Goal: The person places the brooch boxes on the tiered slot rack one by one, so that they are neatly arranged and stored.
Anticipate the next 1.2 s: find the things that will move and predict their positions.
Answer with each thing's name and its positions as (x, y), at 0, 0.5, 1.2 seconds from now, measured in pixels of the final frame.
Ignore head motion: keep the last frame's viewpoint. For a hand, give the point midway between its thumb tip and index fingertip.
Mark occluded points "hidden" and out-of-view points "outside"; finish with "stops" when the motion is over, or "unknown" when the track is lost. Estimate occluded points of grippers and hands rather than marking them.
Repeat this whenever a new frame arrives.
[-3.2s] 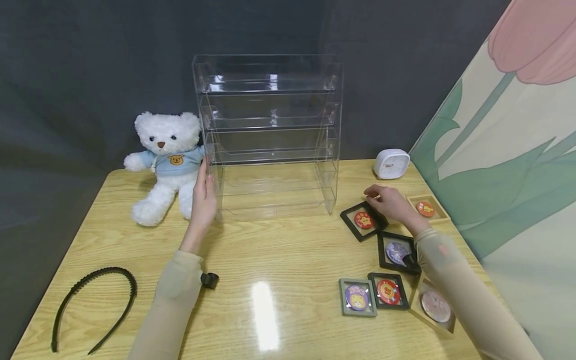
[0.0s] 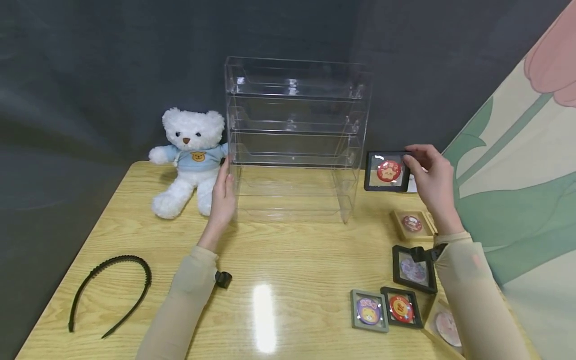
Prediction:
black brooch box with red star badge: (389, 171) (372, 146) (341, 112)
right hand: (412, 153) (398, 124) (367, 90)

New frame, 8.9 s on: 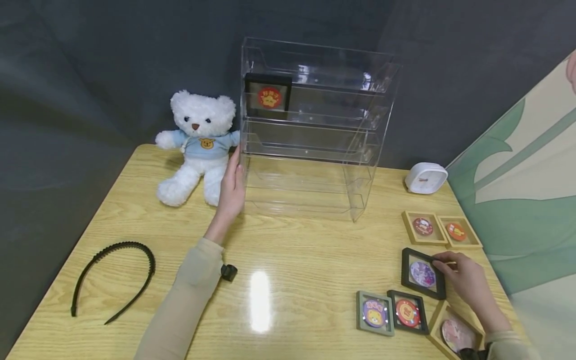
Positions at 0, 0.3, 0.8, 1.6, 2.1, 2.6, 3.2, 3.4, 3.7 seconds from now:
black brooch box with purple badge: (422, 274) (424, 274) (430, 272) (445, 243) (448, 192) (423, 140) (381, 99) (363, 88) (344, 83)
right hand: (441, 261) (443, 262) (449, 256) (476, 227) (480, 176) (459, 120) (415, 76) (396, 66) (373, 62)

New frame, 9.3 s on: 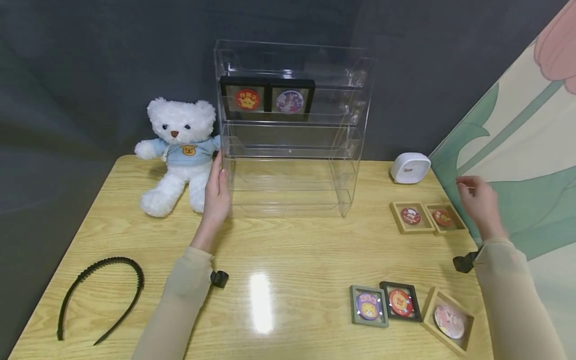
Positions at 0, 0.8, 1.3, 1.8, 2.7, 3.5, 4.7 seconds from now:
yellow brooch box with orange-red badge: (443, 218) (444, 218) (439, 219) (441, 217) (446, 204) (417, 145) (376, 80)
right hand: (465, 180) (459, 204) (453, 204) (456, 203) (463, 186) (443, 123) (410, 54)

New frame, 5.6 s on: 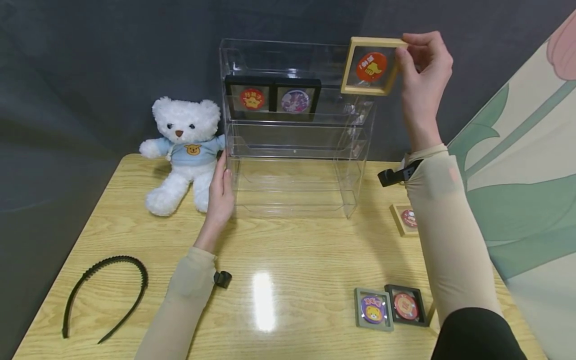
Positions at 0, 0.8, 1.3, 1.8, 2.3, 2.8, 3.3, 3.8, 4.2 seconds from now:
yellow brooch box with orange-red badge: (372, 67) (351, 83) (343, 96) (338, 100) stops
right hand: (407, 42) (379, 61) (368, 74) (367, 81) (367, 81) (390, 91) (440, 138) (433, 190) (427, 200)

